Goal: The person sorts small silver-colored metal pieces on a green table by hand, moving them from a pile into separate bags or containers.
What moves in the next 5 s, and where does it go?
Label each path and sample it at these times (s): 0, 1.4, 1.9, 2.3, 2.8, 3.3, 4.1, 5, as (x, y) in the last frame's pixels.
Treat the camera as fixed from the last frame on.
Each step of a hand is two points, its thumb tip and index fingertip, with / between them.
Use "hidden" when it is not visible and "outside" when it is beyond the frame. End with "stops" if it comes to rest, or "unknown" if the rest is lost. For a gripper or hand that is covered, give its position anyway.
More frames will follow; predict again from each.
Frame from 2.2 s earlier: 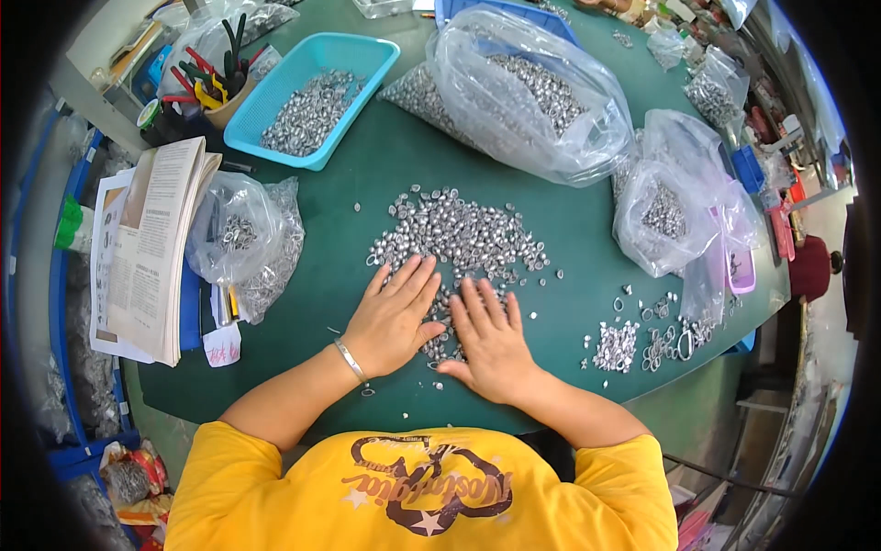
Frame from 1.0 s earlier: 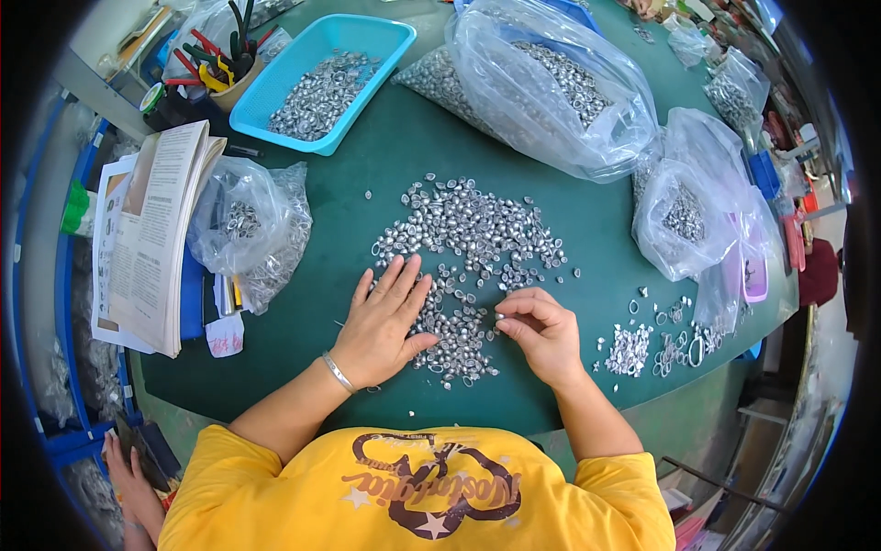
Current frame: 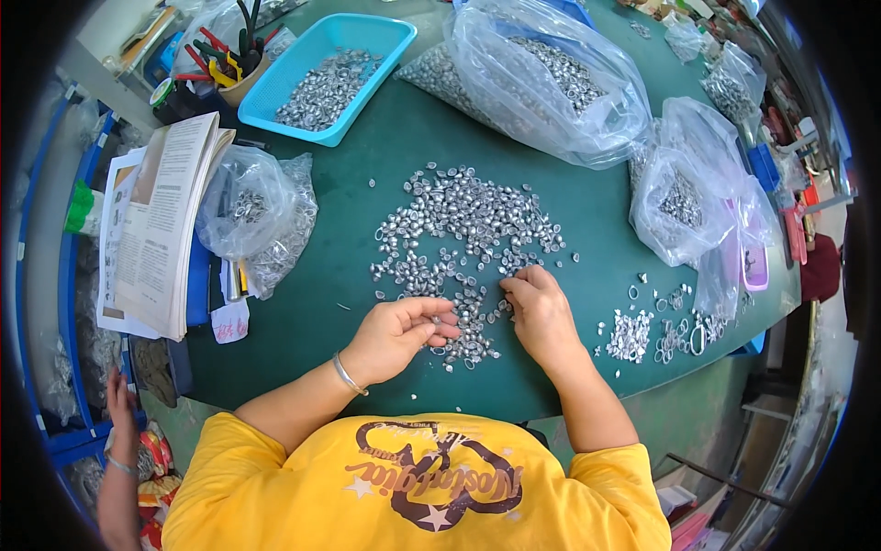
left hand: (438, 325)/(453, 306) (444, 336)/(457, 325) (461, 281)/(466, 275) (467, 300)/(470, 296) (458, 316)/(471, 316) (398, 280)/(402, 273) (439, 314)/(438, 311) (470, 316)/(472, 307)
right hand: (518, 297)/(509, 287) (508, 334)/(503, 325) (508, 308)/(507, 296) (497, 328)/(498, 313) (502, 330)/(493, 320) (488, 280)/(484, 274) (517, 316)/(514, 311) (500, 298)/(494, 294)

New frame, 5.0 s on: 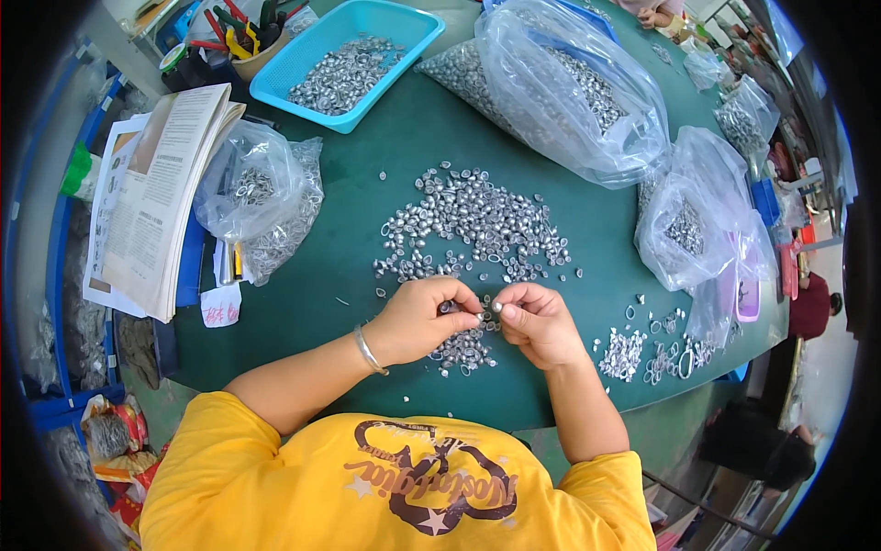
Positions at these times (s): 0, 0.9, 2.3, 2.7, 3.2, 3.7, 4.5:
left hand: (471, 322)/(473, 312) (392, 278)/(399, 276) (436, 319)/(443, 319) (438, 337)/(450, 328) (383, 294)/(392, 289) (412, 310)/(433, 296) (445, 330)/(454, 326)
right hand: (503, 307)/(498, 302) (473, 328)/(474, 322) (483, 336)/(485, 325) (492, 346)/(486, 335) (455, 366)/(451, 359) (475, 356)/(468, 345) (689, 248)/(666, 277)

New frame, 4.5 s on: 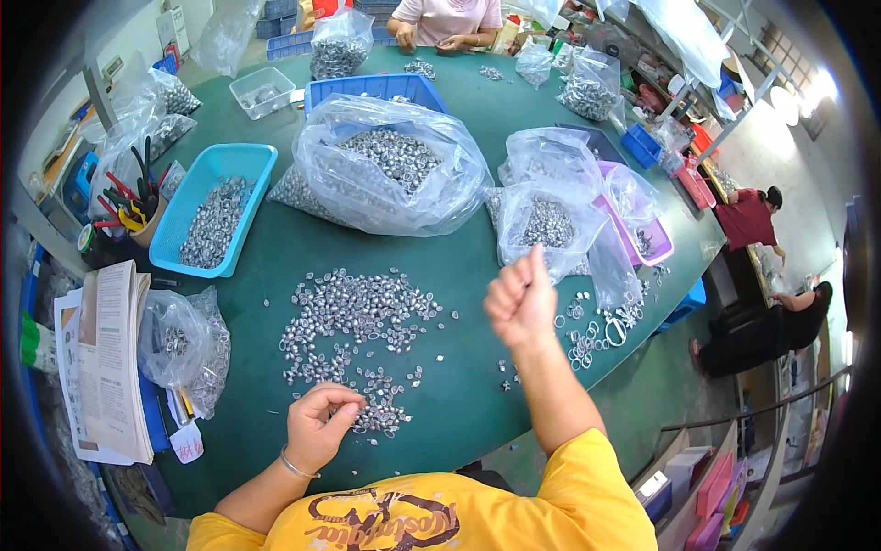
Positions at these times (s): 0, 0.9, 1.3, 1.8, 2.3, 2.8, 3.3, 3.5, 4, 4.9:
left hand: (355, 406)/(360, 401) (333, 394)/(327, 364) unknown
right hand: (542, 245)/(529, 281) (375, 385)/(359, 342) (397, 388)/(393, 344) (413, 317)/(419, 283) (405, 304)/(413, 281) (405, 300)/(413, 278) (404, 298)/(412, 283) (401, 301)/(411, 290) stops

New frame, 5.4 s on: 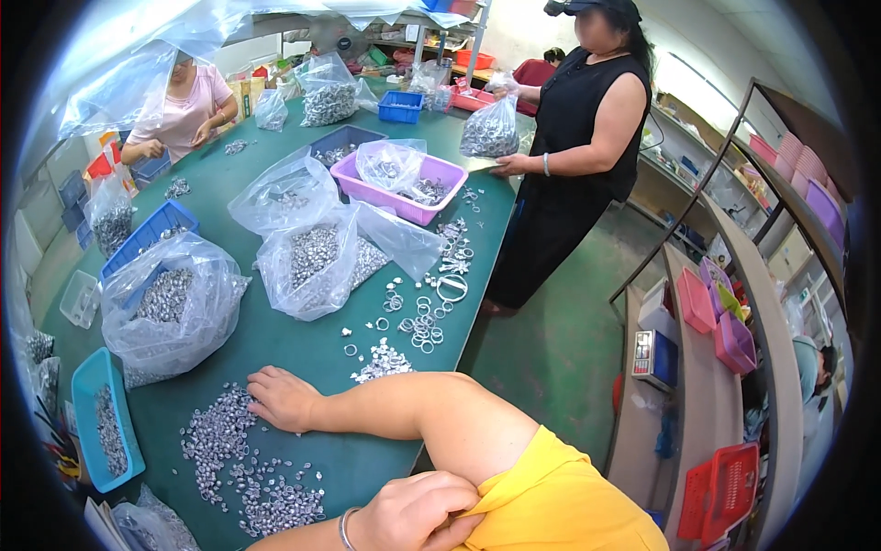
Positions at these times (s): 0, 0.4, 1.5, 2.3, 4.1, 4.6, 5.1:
left hand: (478, 513)/(481, 504) (469, 525)/(463, 511) (463, 504)/(468, 468) (267, 476)/(239, 454) (274, 467)/(248, 450) stops
right hand: (253, 408)/(255, 392) (254, 407)/(253, 390) (255, 407)/(252, 391) (465, 191)/(495, 180) unknown

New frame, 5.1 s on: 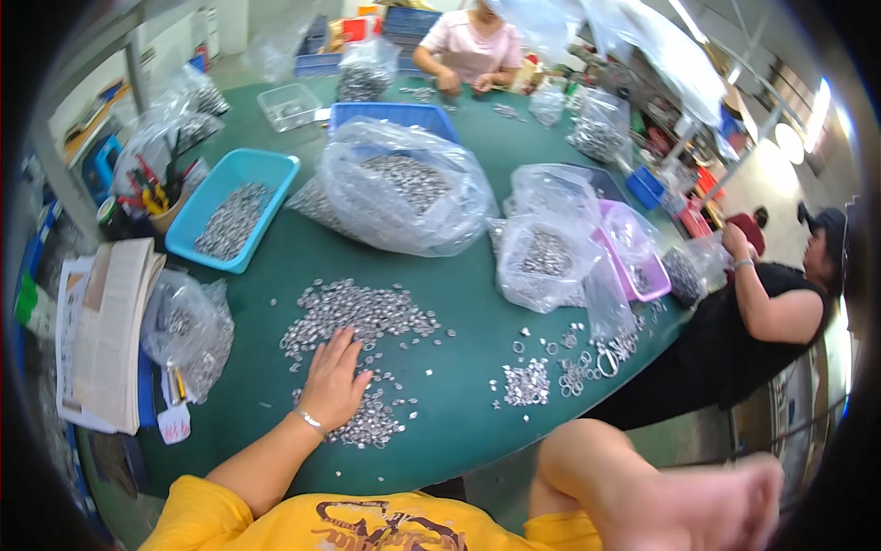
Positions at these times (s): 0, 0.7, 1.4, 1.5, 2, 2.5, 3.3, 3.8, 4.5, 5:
left hand: (370, 376)/(361, 346) (357, 366)/(350, 340) (345, 362)/(340, 340) (346, 362)/(340, 338) (343, 365)/(338, 338) (339, 374)/(339, 350) (344, 373)/(340, 346) (346, 374)/(340, 348) (344, 376)/(344, 358) (297, 362)/(295, 355)

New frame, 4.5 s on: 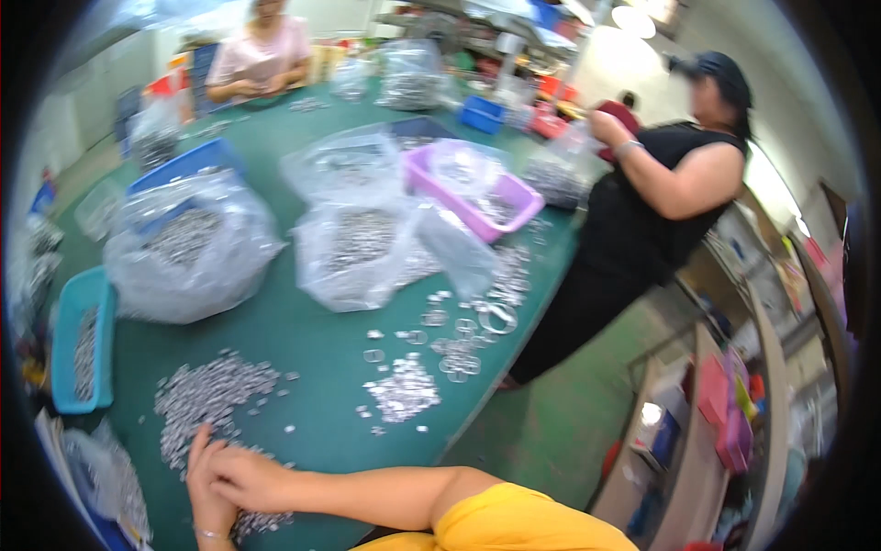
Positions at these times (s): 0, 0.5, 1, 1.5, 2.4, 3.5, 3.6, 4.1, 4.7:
long flat metal tool: hidden hidden (128, 533) hidden (149, 490) (581, 288) (553, 281) (537, 277) (515, 273)
left hand: (226, 465)/(218, 447) (174, 473)/(171, 466) (137, 536)/(129, 535) unknown
right hand: (217, 487)/(218, 478) (228, 465)/(224, 462) (222, 474)/(220, 468) (217, 476)/(217, 471) (220, 521)/(216, 509) (549, 285)/(545, 298) (537, 283)/(534, 292) (514, 254)/(506, 267) (499, 285)/(500, 289)

